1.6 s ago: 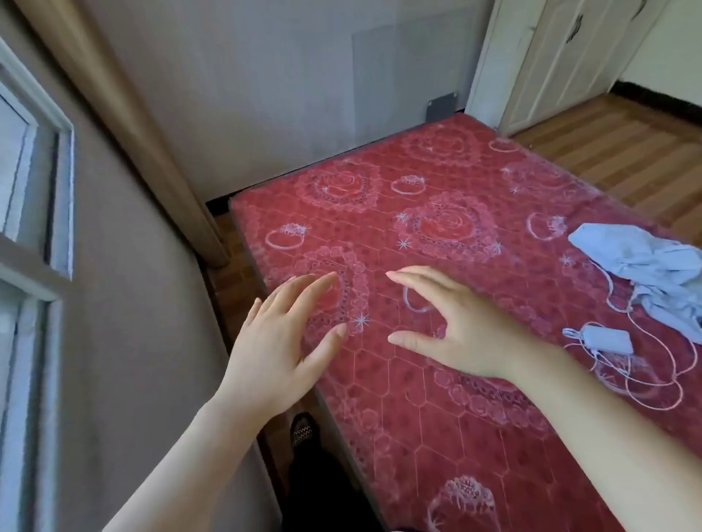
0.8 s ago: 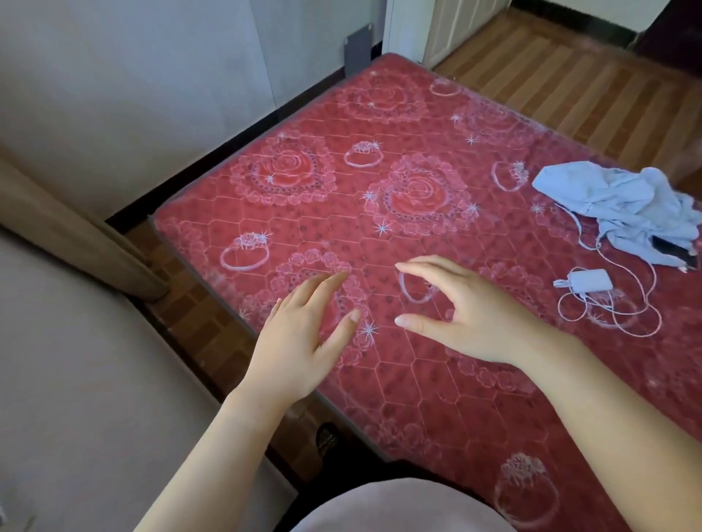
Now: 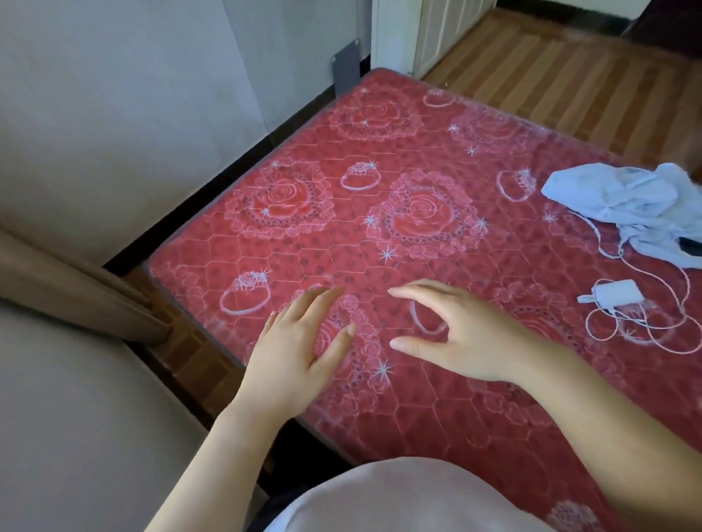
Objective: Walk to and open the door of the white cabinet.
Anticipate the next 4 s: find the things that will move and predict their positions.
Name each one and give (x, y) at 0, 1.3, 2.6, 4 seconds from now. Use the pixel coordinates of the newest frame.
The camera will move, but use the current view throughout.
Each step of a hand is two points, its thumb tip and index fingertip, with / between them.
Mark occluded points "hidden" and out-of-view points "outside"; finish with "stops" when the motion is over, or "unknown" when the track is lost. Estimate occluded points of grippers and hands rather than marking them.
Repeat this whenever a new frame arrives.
left hand: (354, 324)/(348, 283) (121, 153)/(139, 141) (15, 56)/(59, 66) outside
right hand: (391, 342)/(382, 286) (139, 159)/(164, 138) (29, 77)/(65, 65) outside/(16, 4)

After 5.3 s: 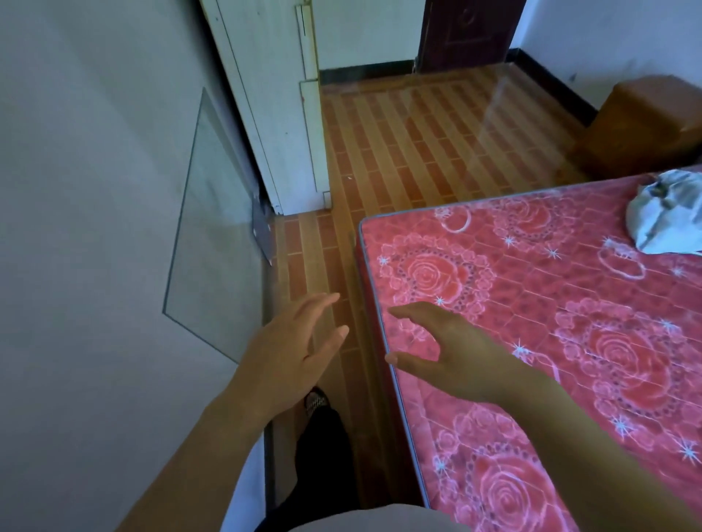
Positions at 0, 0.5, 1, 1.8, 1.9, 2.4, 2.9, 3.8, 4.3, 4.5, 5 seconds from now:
left hand: (352, 326)/(346, 290) (283, 129)/(285, 122) (292, 55)/(294, 59) outside outside outside outside outside outside outside outside
right hand: (388, 359)/(384, 306) (295, 147)/(300, 130) (305, 66)/(310, 58) outside outside outside outside outside outside outside outside

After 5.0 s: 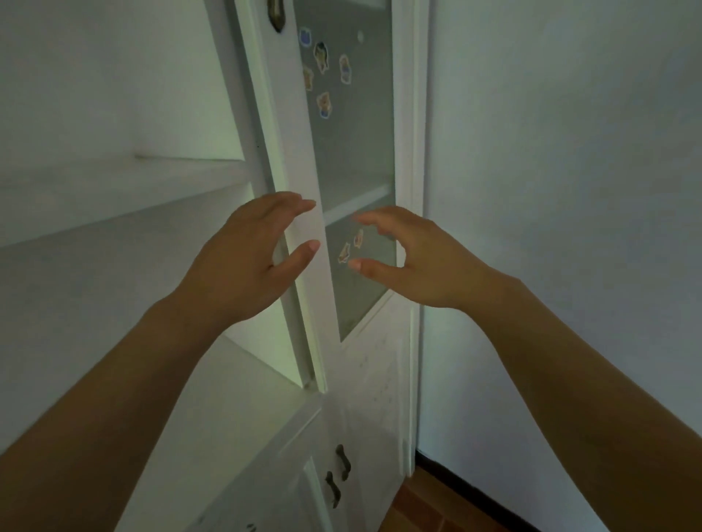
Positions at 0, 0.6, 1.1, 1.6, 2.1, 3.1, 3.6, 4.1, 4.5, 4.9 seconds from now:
white cabinet door with glass pane: (346, 99) (346, 99) (346, 99) outside outside outside outside outside outside outside
left hand: (316, 239)/(313, 199) (250, 71)/(235, 6) outside outside outside outside outside outside outside outside
right hand: (349, 256)/(351, 211) (292, 57)/outside outside outside outside outside outside outside outside (596, 29)/outside

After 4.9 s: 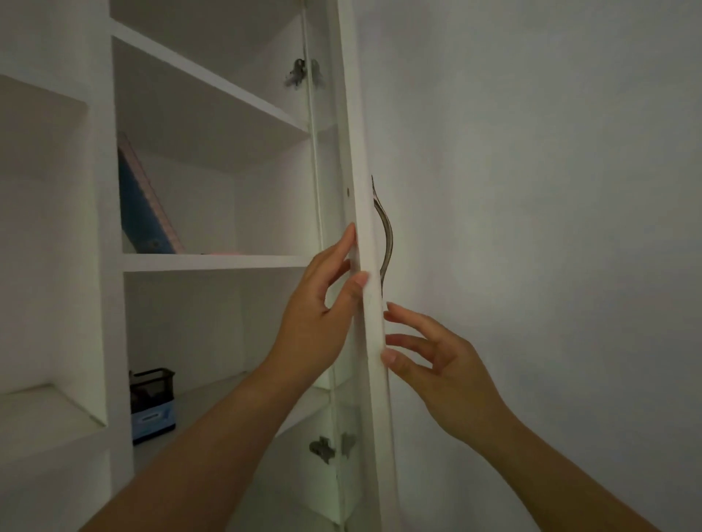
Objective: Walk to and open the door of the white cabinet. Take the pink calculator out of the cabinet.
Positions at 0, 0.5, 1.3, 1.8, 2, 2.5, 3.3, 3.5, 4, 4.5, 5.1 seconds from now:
white cabinet door with glass pane: (347, 252) (390, 253) (416, 252) (414, 254) (417, 255) (409, 257) (409, 257) (409, 257) hidden hidden hidden
pink calculator: (222, 253) (222, 253) (222, 253) (222, 253) (222, 253) (222, 253) (222, 253) (222, 253) (222, 253) (221, 253) (245, 253)
left hand: (369, 268)/(359, 219) (467, 279)/(446, 232) (522, 280)/(496, 237) (520, 284)/(500, 245) (521, 288)/(502, 248) (440, 313)/(432, 283) (256, 304)/(263, 276) (242, 294)/(251, 264) (235, 250)/(234, 228) (229, 236)/(229, 214) (241, 244)/(244, 224)
right hand: (384, 353)/(382, 303) (472, 389)/(465, 347) (522, 367)/(515, 340) (525, 362)/(521, 335) (537, 356)/(539, 333) (484, 335)/(480, 314) (270, 312)/(270, 296) (262, 292)/(263, 276) (256, 249)/(253, 233) (232, 247)/(227, 230) (252, 251)/(244, 244)

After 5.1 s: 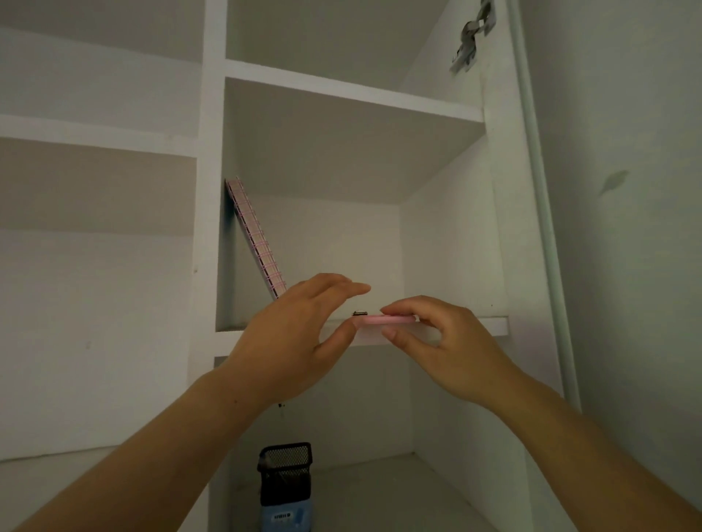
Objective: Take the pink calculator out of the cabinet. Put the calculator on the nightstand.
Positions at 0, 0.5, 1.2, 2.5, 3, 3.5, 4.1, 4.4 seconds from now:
left hand: (360, 319)/(373, 282) (384, 324)/(388, 313) (387, 293)/(384, 261) unknown
right hand: (384, 325)/(377, 311) (406, 328)/(396, 310) (399, 351)/(391, 301) unknown

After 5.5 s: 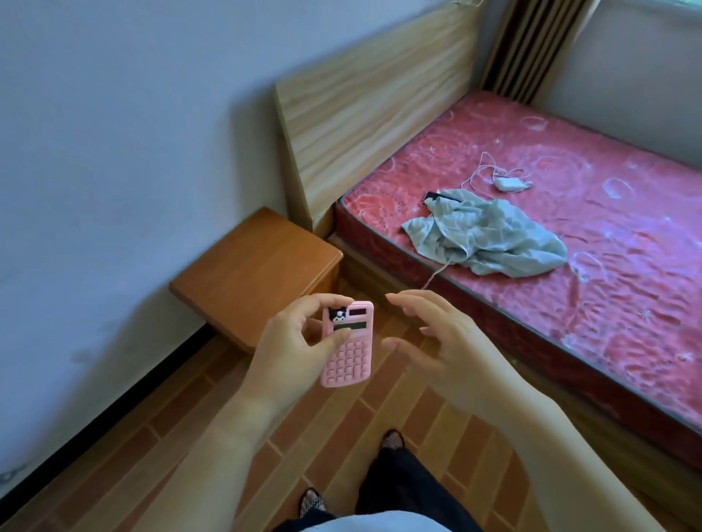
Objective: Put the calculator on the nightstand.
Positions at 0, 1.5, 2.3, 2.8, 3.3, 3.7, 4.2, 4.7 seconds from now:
pink calculator: (347, 343) (263, 142) (266, 183) (268, 227) (263, 226) (262, 225) (262, 222) (256, 193)
left hand: (353, 330)/(353, 307) (258, 143)/(252, 129) (262, 184)/(258, 174) (266, 228)/(262, 219) (262, 229)/(255, 220) (267, 238)/(253, 224) (268, 233)/(254, 222) (259, 197)/(247, 191)
right hand: (383, 341)/(382, 292) (278, 133)/(266, 125) (276, 168)/(266, 162) (278, 219)/(272, 213) (277, 220)/(270, 214) (273, 228)/(265, 218) (271, 228)/(262, 217) (265, 196)/(259, 186)

